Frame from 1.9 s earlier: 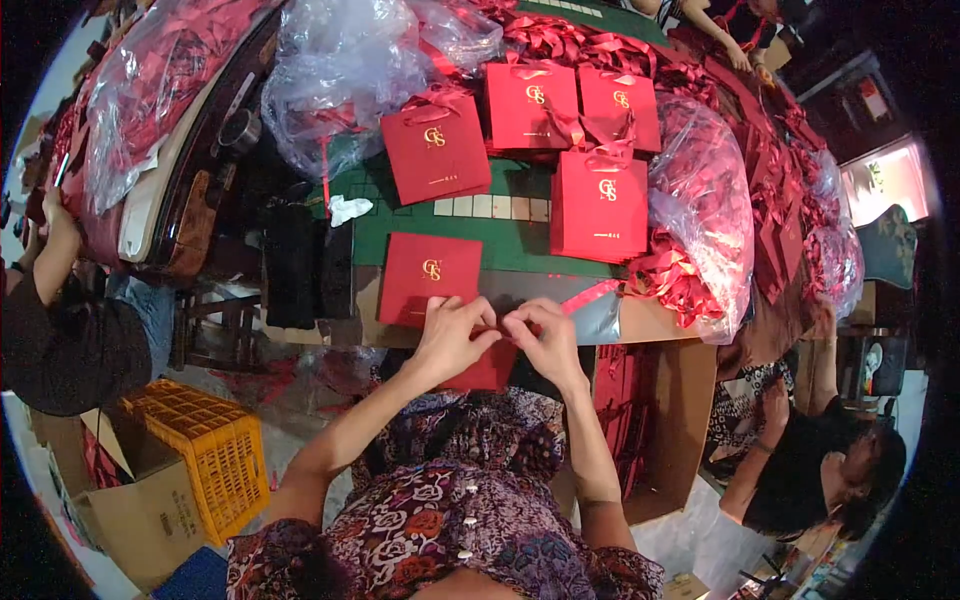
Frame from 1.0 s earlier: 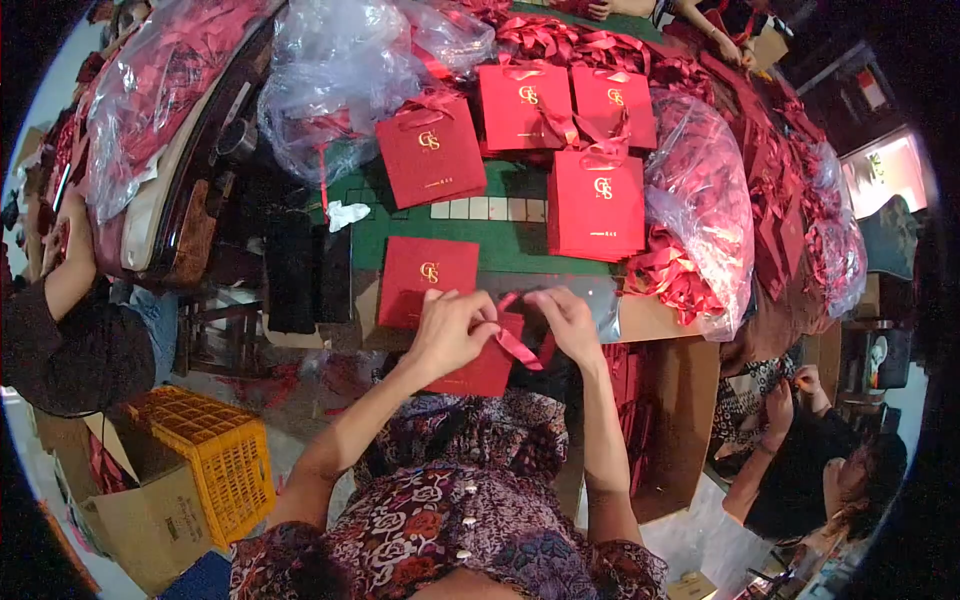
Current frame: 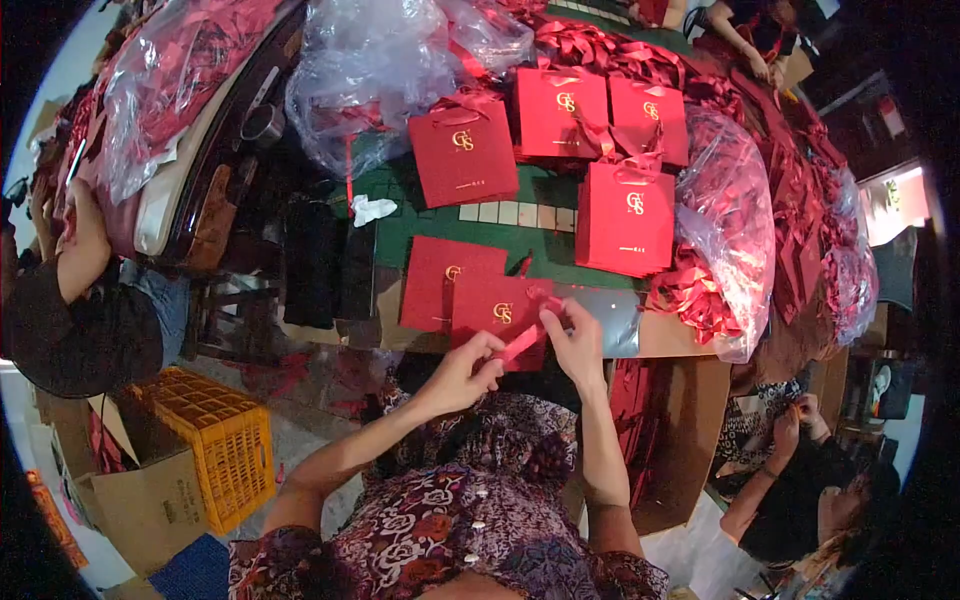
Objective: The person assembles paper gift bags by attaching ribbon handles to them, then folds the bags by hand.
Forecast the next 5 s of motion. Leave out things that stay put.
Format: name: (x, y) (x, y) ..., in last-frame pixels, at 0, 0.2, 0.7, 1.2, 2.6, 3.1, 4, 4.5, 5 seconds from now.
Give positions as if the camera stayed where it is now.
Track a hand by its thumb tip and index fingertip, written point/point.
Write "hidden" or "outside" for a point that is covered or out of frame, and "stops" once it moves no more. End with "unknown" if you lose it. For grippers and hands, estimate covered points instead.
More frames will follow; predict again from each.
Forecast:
red paper gift bag with gold logo: (499, 321) (499, 321) (499, 321) (496, 325) (510, 335) (516, 335) (504, 353) (496, 355) (491, 360)
red satin ribbon: (528, 334) (525, 322) (540, 307) (541, 299) (541, 304) (551, 306) (526, 351) (506, 352) (506, 354)
left hand: (500, 363)/(502, 352) (481, 346)/(483, 342) (477, 346)/(480, 336) (467, 304)/(463, 280) (470, 307)/(475, 295) (480, 311)/(476, 299) (495, 327)/(491, 322) (480, 305)/(472, 299) (497, 298)/(484, 291)
right hand: (545, 313)/(554, 314) (530, 331)/(556, 324) (505, 347)/(516, 336) (494, 318)/(500, 312) (488, 316)/(500, 316) (493, 315)/(501, 308) (497, 313)/(497, 311) (529, 284)/(539, 289) (526, 296)/(533, 293)

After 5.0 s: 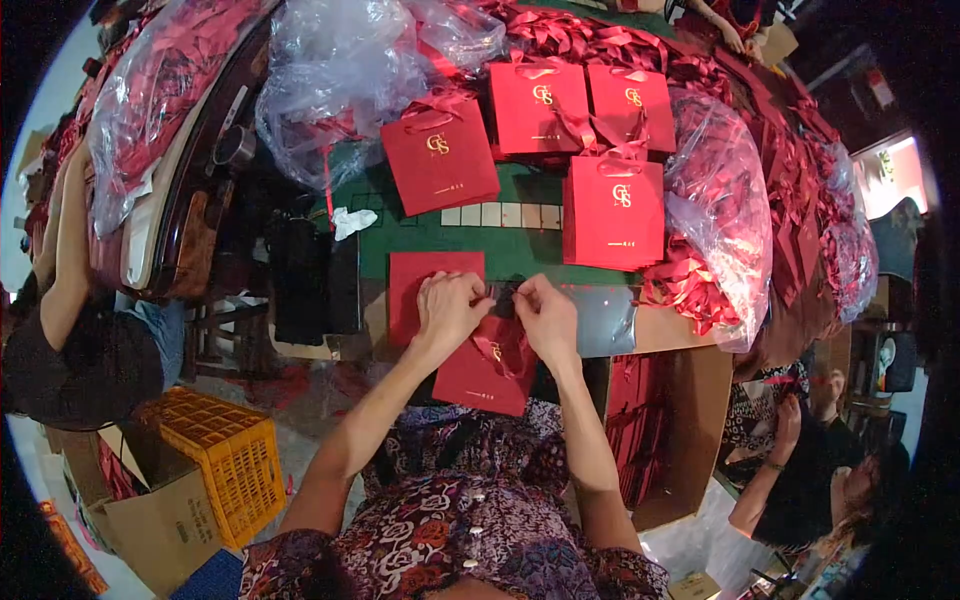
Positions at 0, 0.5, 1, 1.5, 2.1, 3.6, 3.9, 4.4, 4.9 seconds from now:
red paper gift bag with gold logo: (487, 364) (490, 365) (490, 361) (488, 355) (454, 374) (455, 321) (461, 323) (457, 325) (453, 328)
red satin ribbon: (501, 360) (507, 367) (510, 378) (528, 380) (525, 339) (512, 277) stops
red satin ribbon: hidden hidden hidden hidden hidden (652, 298) (651, 298) (616, 302) (579, 323)
left hand: (490, 301)/(477, 295) (493, 305)/(485, 304) (490, 322)/(482, 305) (456, 365)/(454, 321) (447, 390)/(441, 361) (454, 305)/(460, 272) (460, 305)/(464, 275) (500, 324)/(505, 300) (498, 329)/(495, 327)
right hand: (520, 298)/(526, 294) (508, 303)/(507, 296) (515, 310)/(516, 310) (537, 296)/(533, 300) (542, 282)/(535, 285) (648, 311)/(658, 295) (636, 316)/(641, 302) (552, 331)/(556, 323) (504, 346)/(518, 333)

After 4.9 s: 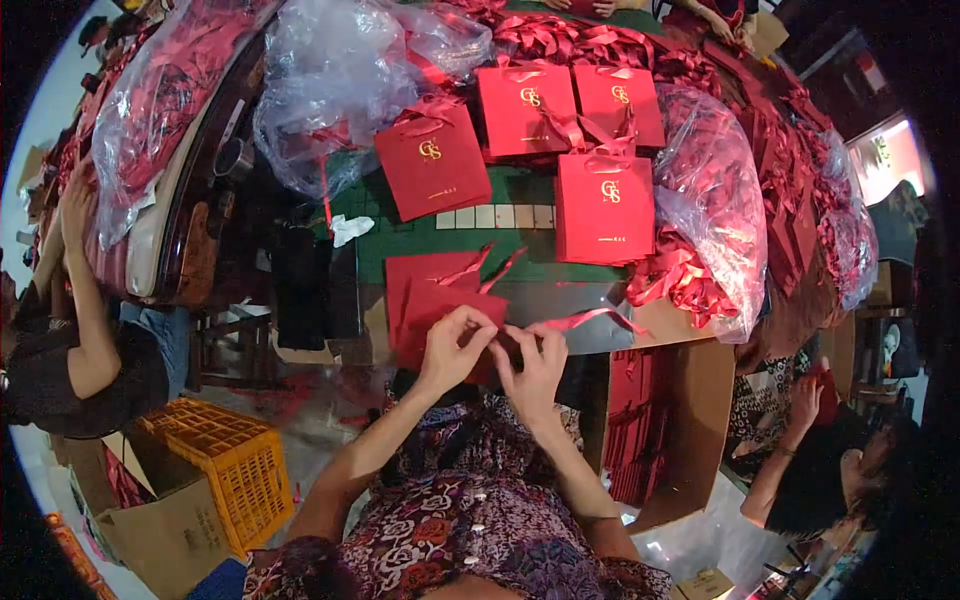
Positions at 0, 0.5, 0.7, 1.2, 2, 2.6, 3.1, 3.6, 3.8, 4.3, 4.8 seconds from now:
red paper gift bag with gold logo: (449, 330) (453, 336) (453, 336) (456, 338) (459, 346) (455, 347) (459, 347) (452, 328) stops
red satin ribbon: (573, 319) (578, 321) (577, 325) (576, 328) (572, 318) (576, 327) (555, 334) (493, 330) (496, 309) (506, 332) (490, 308)
left hand: (493, 328)/(490, 327) (467, 315)/(468, 289) (466, 317)/(469, 293) (469, 318)/(473, 301) (469, 321)/(477, 309) (475, 344)/(478, 333) (481, 346)/(482, 340) (470, 300)/(466, 287) (480, 309)/(470, 290) (466, 375)/(464, 360) (447, 345)/(446, 336)
right hand: (499, 345)/(512, 332) (498, 324)/(501, 318) (493, 322)/(500, 318) (486, 323)/(496, 319) (486, 321)/(496, 309) (495, 336)/(493, 333) (499, 305)/(498, 305) (496, 350)/(506, 340) (499, 323)/(502, 325) (525, 302)/(530, 302) (468, 346)/(470, 331)

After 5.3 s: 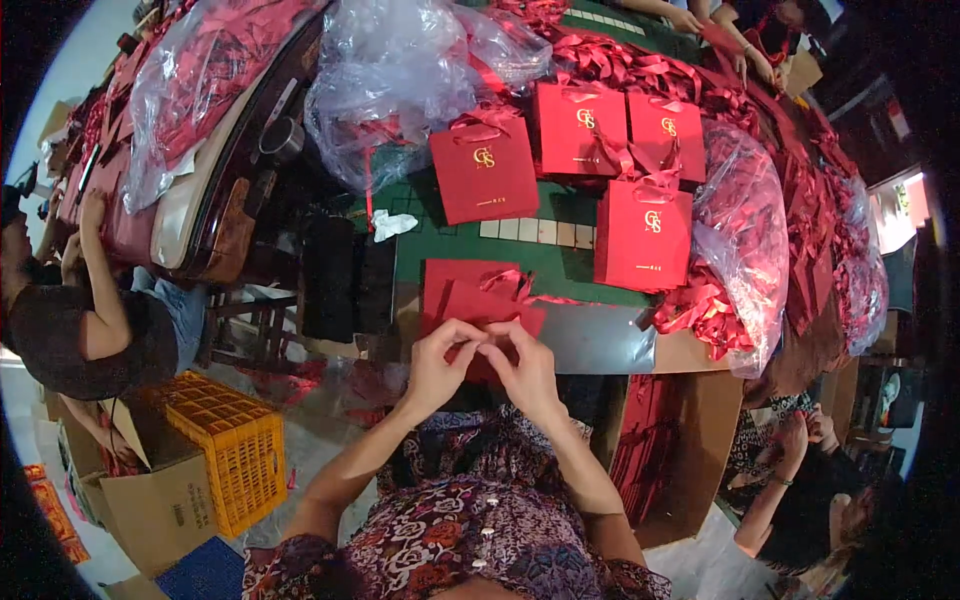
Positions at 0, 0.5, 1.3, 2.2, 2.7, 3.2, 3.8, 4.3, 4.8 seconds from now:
red paper gift bag with gold logo: (486, 330) (479, 342) (506, 351) (516, 353) (521, 359) (517, 366) (515, 367) (512, 368) (503, 367)
red satin ribbon: (516, 321) (522, 305) (527, 309) (527, 314) (543, 317) (522, 366) (526, 342) (525, 346) (522, 352)
left hand: (477, 343)/(477, 335) (462, 315)/(469, 288) (470, 324)/(476, 312) (478, 328)/(484, 317) (504, 341)/(498, 328) (508, 352)/(506, 342) (504, 335)/(502, 326) (507, 328)/(498, 321) (515, 308)/(512, 300)
right hand: (488, 346)/(495, 328) (494, 320)/(497, 313) (492, 329)/(499, 326) (497, 336)/(502, 332) (519, 342)/(524, 326) (525, 333)/(528, 332) (540, 297)/(541, 296) (537, 306)/(548, 307) (541, 308)/(549, 309)

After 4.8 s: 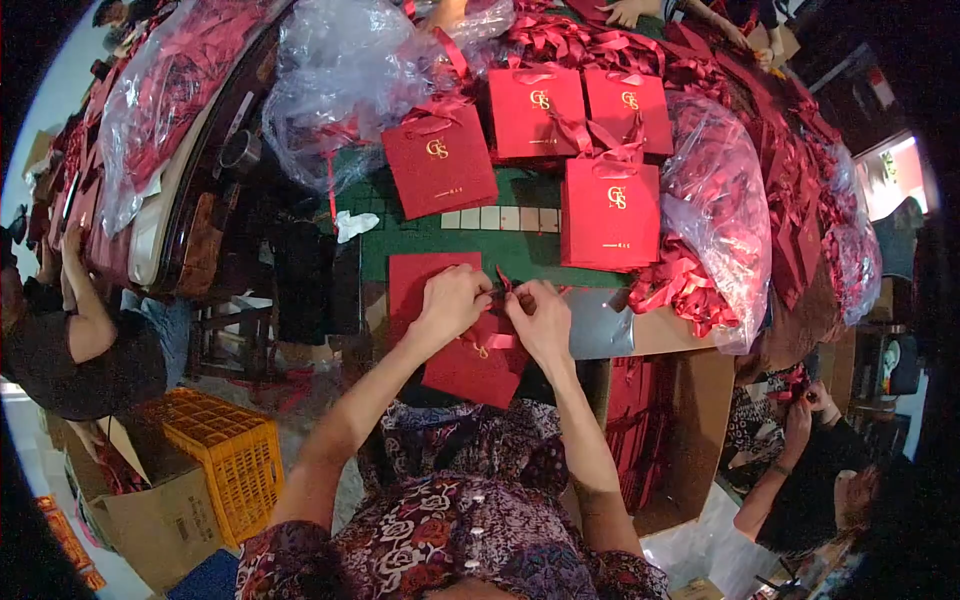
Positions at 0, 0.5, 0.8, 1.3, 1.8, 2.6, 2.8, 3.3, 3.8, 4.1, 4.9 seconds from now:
red paper gift bag with gold logo: (478, 358) (485, 353) (489, 348) (507, 336) (502, 378) (616, 195) (615, 189) (622, 198) (646, 158) (655, 169) (618, 207)
red satin ribbon: (497, 342) (498, 351) (497, 351) (527, 321) (552, 311) (631, 159) (626, 170) (631, 173) (638, 104) (634, 119) (622, 163)
left hand: (487, 298)/(483, 290) (499, 299)/(493, 293) (507, 308)/(498, 293) (489, 342)/(485, 303) (481, 400)/(485, 341) (588, 210)/(570, 179) (594, 224)/(566, 188) (600, 224)/(567, 187) (602, 160)/(601, 147) (615, 197)/(602, 179) (576, 227)/(564, 202)
right hand: (512, 296)/(522, 297) (515, 304)/(517, 298) (517, 310)/(515, 303) (565, 292)/(563, 295) (581, 263)/(575, 262) (554, 323)/(559, 318) (553, 325)/(557, 319) (554, 326)/(558, 318) (601, 296)/(624, 274) (682, 217)/(679, 198) (602, 264)/(606, 221)

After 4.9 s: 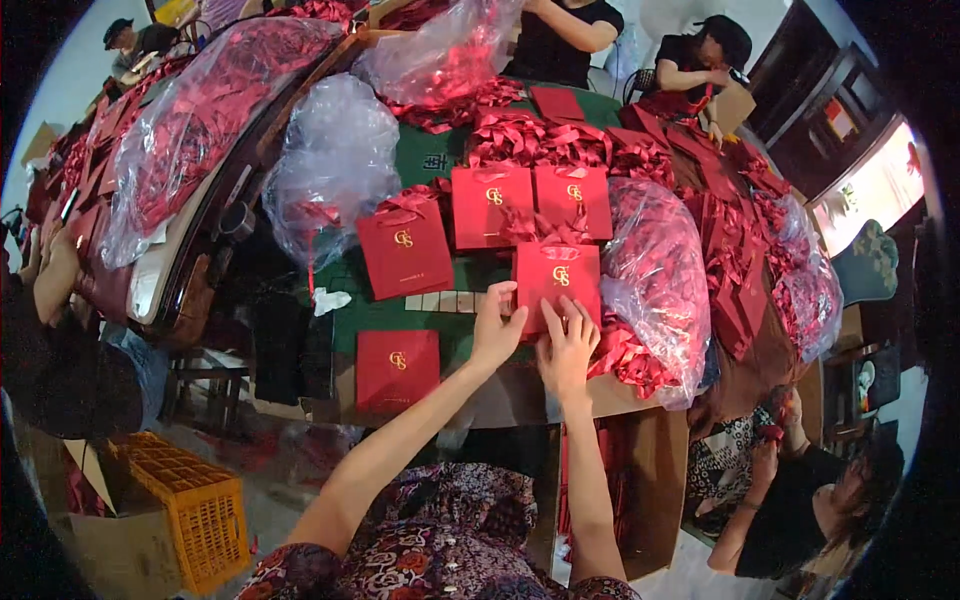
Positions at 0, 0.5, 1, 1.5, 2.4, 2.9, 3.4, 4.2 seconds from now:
crumpled white tissue: (330, 300) (330, 300) (333, 300) (401, 362) (414, 590) (401, 396) (319, 289) (330, 289)
left hand: (523, 308)/(513, 285) (445, 320)/(442, 297) (331, 311)/(334, 300) (387, 377)/(389, 370) outside (401, 423)/(393, 399) (319, 298)/(313, 291) (430, 403)/(436, 396)
right hand: (547, 339)/(548, 301) (544, 333)/(556, 303) (533, 361)/(542, 339) (437, 395)/(445, 372) (500, 596)/outside (417, 419)/(417, 411) (523, 418)/(526, 410) (530, 414)/(536, 413)

